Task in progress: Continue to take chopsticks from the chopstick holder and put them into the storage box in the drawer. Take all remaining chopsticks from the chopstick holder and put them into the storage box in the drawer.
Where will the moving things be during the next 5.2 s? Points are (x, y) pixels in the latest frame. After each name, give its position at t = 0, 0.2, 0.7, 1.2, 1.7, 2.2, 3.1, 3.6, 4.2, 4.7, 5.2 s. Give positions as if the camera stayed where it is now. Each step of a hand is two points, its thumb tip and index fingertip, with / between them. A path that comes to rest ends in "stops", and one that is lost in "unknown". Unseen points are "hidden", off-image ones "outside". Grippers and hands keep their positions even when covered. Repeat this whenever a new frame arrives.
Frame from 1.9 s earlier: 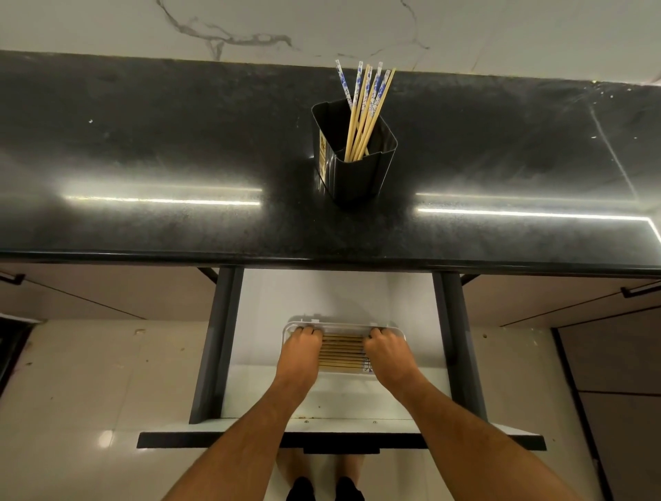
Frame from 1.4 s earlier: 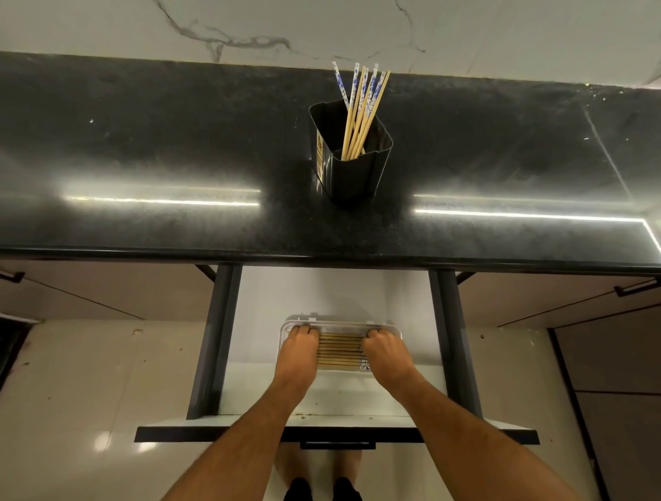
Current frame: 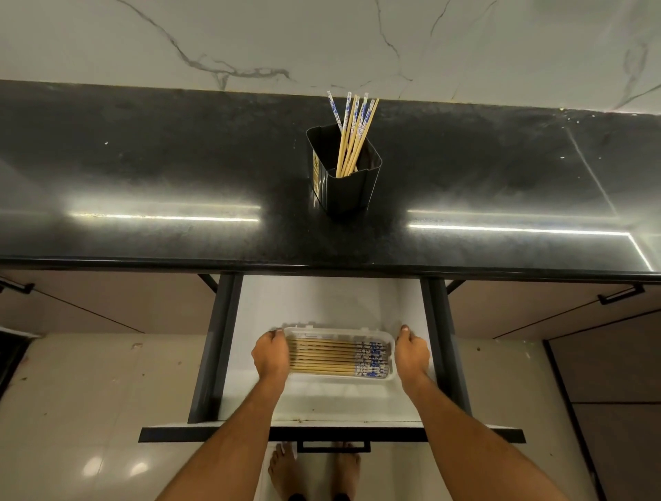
larger bunch of wooden chopsticks with blue-white ends: (354, 138) (354, 138) (354, 138) (354, 138) (354, 138) (354, 138) (355, 132) (355, 131) (355, 130) (353, 137) (352, 104)
left hand: (278, 329)/(288, 335) (276, 330)/(287, 336) (275, 332)/(286, 337) (296, 306)/(288, 294) (304, 228)/(296, 210) (338, 127)/(338, 120) (348, 131)/(346, 133) (350, 133)/(349, 136) (348, 134)/(345, 134) (342, 130)/(346, 136) (355, 84)/(363, 83)
right hand: (406, 328)/(395, 344) (399, 330)/(389, 345) (389, 329)/(384, 345) (373, 311)/(386, 305) (375, 249)/(397, 227) (360, 135)/(375, 119) (356, 118)/(359, 117) (353, 118)/(358, 114) (351, 117)/(356, 112) (348, 116)/(354, 105) (362, 30)/(369, 15)

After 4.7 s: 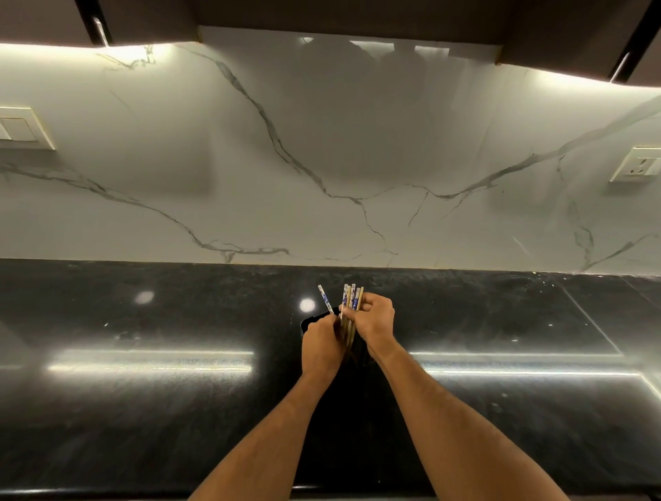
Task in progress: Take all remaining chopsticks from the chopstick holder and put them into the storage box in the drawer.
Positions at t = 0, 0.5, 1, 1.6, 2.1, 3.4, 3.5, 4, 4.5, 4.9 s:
larger bunch of wooden chopsticks with blue-white ends: (348, 322) (347, 306) (343, 314) (329, 367) (340, 351) (319, 351) (324, 344) (344, 304) (330, 306) (320, 309)
left hand: (337, 325)/(342, 331) (349, 298)/(356, 294) (346, 312)/(357, 312) (331, 370)/(340, 357) (342, 356)/(344, 339) (324, 354)/(333, 350) (330, 343)/(339, 336) (355, 308)/(356, 302) (333, 298)/(337, 299) (324, 305)/(331, 299)
right hand: (343, 312)/(348, 300) (353, 261)/(358, 249) (356, 260)/(361, 240) (359, 297)/(377, 279) (361, 288)/(359, 265) (503, 187)/(508, 174) (510, 202)/(515, 190) (420, 330)/(428, 319) (400, 351)/(400, 341) (372, 390)/(367, 375)

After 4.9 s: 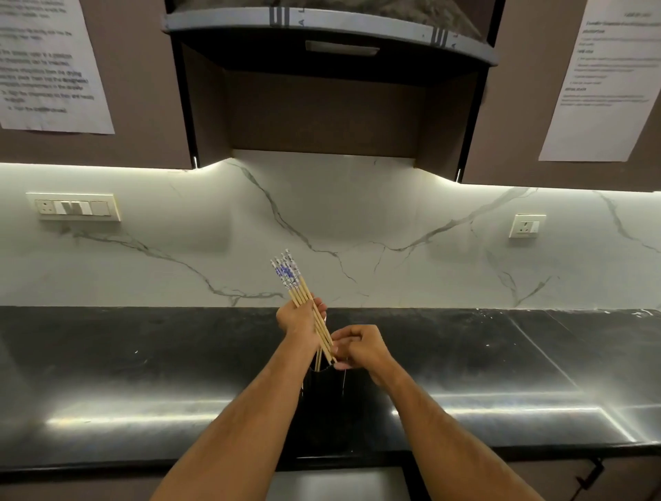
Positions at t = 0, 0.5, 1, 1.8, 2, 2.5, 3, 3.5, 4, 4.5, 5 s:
larger bunch of wooden chopsticks with blue-white ends: (307, 308) (327, 334) (325, 337) (326, 339) (326, 339) (326, 345) (317, 365) (307, 406) (308, 481) outside outside
left hand: (309, 303)/(313, 299) (329, 332)/(336, 329) (327, 337)/(335, 334) (328, 338)/(337, 336) (328, 340)/(337, 338) (328, 345)/(337, 343) (321, 364)/(327, 364) (306, 412)/(311, 409) (305, 488)/(316, 480) outside outside
right hand: (337, 349)/(334, 340) (335, 301)/(344, 256) (332, 305)/(339, 272) (334, 304)/(339, 272) (334, 305)/(338, 278) (332, 308)/(336, 284) (333, 327)/(347, 308) (327, 378)/(331, 353) (335, 477)/(327, 479) outside outside

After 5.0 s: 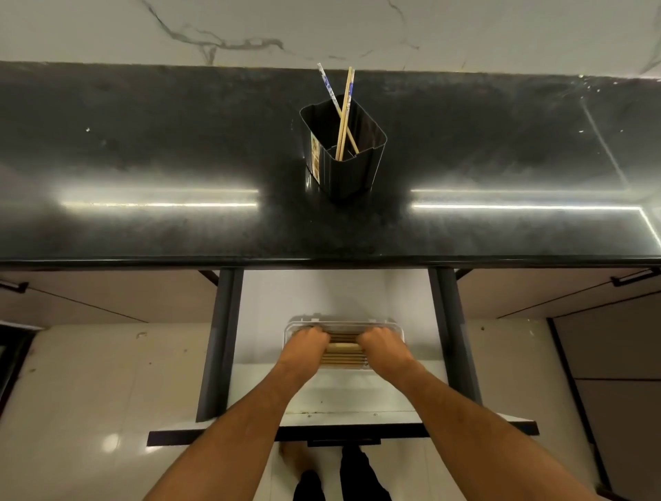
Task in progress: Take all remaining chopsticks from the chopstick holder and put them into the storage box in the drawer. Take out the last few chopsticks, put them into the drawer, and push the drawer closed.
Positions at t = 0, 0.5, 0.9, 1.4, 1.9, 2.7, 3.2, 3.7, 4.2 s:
left hand: (317, 346)/(325, 345) (313, 347)/(323, 328) (316, 344)/(324, 327) (321, 342)/(327, 332) (325, 286)/(321, 258) (332, 100)/(326, 89) (331, 78)/(326, 71) (343, 72)/(340, 61) (338, 75)/(339, 63)
right hand: (366, 351)/(362, 347) (368, 349)/(364, 341) (366, 347)/(362, 336) (364, 346)/(363, 335) (362, 288)/(374, 257) (353, 96)/(368, 71) (345, 80)/(361, 55) (345, 77)/(352, 57) (344, 62)/(351, 44)

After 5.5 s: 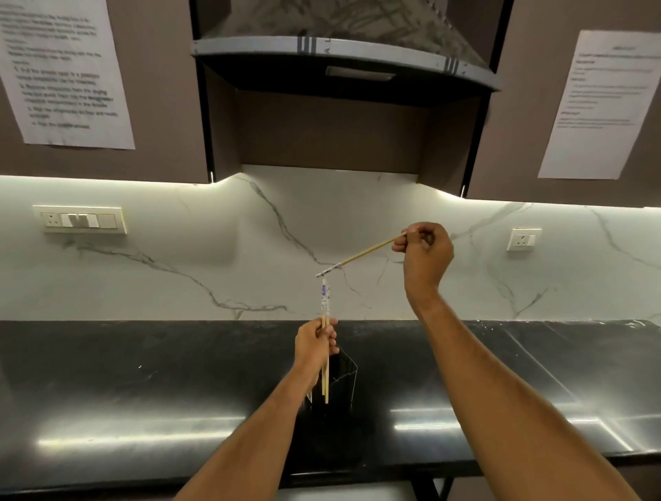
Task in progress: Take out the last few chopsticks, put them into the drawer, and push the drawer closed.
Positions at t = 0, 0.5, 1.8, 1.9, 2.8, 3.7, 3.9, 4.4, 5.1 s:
three wooden chopsticks with blue-white ends: (325, 341) (340, 294) (348, 328) (349, 329) (348, 336) (334, 364) (318, 399) (332, 485) outside
left hand: (327, 330)/(335, 325) (335, 283)/(343, 281) (350, 318)/(360, 320) (351, 318)/(361, 320) (350, 329)/(361, 332) (335, 371)/(336, 368) (328, 399)/(329, 403) (317, 493)/(321, 489) outside
right hand: (415, 228)/(412, 229) (371, 311)/(373, 304) (354, 288)/(354, 272) (353, 288)/(354, 271) (350, 291)/(352, 273) (358, 328)/(368, 309) (342, 383)/(341, 370) (362, 486)/(357, 487) outside

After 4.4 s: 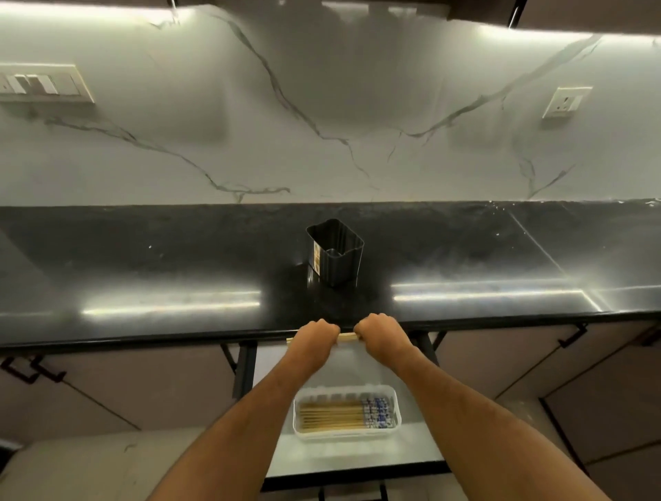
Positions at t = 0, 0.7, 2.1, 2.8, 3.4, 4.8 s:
clear plastic storage box: (346, 412) (346, 412) (346, 412) (344, 406) (343, 406) (359, 442)
three wooden chopsticks with blue-white ends: (340, 337) (348, 402) (344, 410) hidden hidden hidden
white kitchen drawer with dark front: (343, 413) (343, 413) (343, 413) (343, 413) (343, 413) (366, 454)
left hand: (327, 342)/(331, 339) (320, 410)/(327, 414) (326, 407)/(330, 389) (292, 393)/(302, 400) (296, 393)/(304, 396) outside/(335, 465)
right hand: (367, 337)/(362, 338) (364, 409)/(362, 401) (359, 412)/(356, 399) (391, 387)/(385, 402) (388, 388)/(385, 397) outside/(390, 463)

